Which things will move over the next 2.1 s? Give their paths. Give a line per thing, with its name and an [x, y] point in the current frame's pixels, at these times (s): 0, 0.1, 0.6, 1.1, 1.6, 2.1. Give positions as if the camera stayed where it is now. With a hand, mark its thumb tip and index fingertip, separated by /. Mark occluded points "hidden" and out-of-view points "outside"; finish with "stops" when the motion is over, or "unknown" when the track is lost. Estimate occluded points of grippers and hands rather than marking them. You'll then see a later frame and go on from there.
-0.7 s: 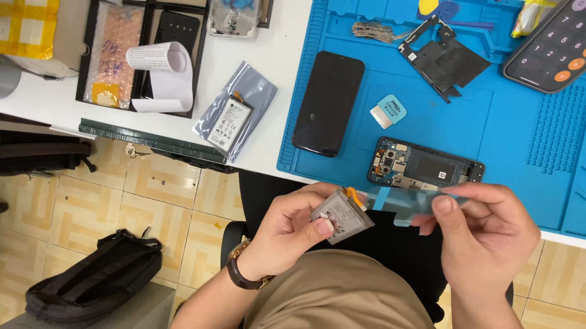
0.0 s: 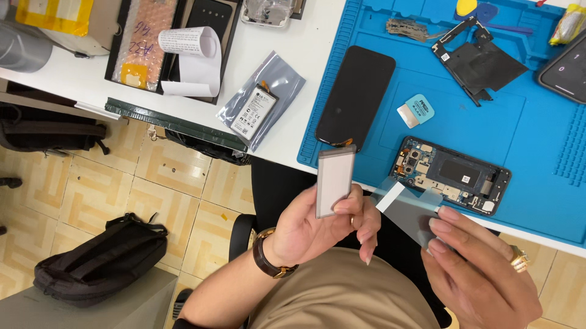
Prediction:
gray phone battery with orange connector: [335, 182] [335, 180] [301, 185] [307, 214] [329, 248] [384, 217]
clear plastic film with white strip: [409, 209] [406, 211] [400, 208] [405, 221] [393, 250] [479, 231]
left hand: [318, 181]/[338, 221] [301, 189]/[345, 217] [367, 202]/[328, 207] [376, 222]/[334, 229] [378, 246]/[344, 247] [454, 228]/[413, 221]
right hand: [419, 255]/[432, 247] [415, 258]/[427, 247] [420, 248]/[415, 246] [443, 250]/[429, 227] [404, 258]/[406, 253] [481, 250]/[484, 238]

